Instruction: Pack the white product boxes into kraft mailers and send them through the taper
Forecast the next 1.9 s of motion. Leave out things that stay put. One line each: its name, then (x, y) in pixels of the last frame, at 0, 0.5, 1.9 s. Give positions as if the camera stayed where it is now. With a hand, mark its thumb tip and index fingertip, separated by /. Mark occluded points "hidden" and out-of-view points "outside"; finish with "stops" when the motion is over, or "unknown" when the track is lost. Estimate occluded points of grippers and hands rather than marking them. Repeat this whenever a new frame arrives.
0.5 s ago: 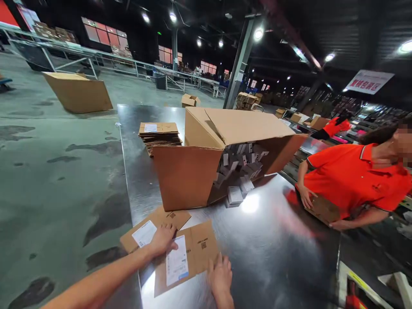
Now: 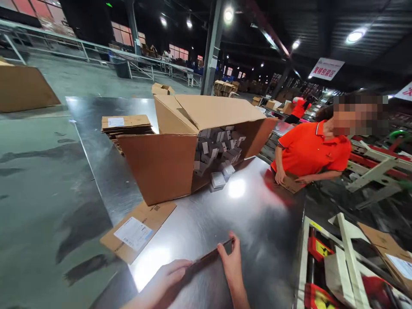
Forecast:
kraft mailer with shipping label: (208, 257) (214, 252) (194, 224)
left hand: (184, 267)/(190, 265) (207, 252)/(202, 262) (190, 217)/(196, 219)
right hand: (222, 243)/(229, 234) (214, 247)/(229, 232) (212, 180)/(221, 178)

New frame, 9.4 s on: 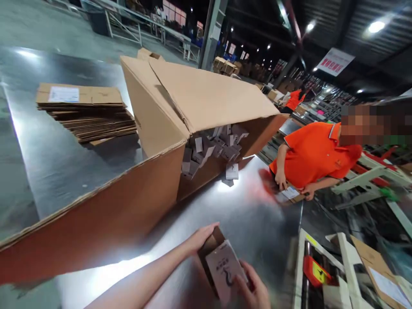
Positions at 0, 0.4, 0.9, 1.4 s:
kraft mailer with shipping label: (214, 257) (220, 259) (220, 266) (219, 261)
white product box: (226, 270) (218, 262) (217, 264) hidden
left hand: (216, 224)/(221, 224) (215, 228)/(216, 224) (217, 233)/(217, 239) (213, 280)/(214, 252)
right hand: (237, 268)/(236, 258) (237, 268)/(241, 253) (232, 263)/(227, 248) unknown

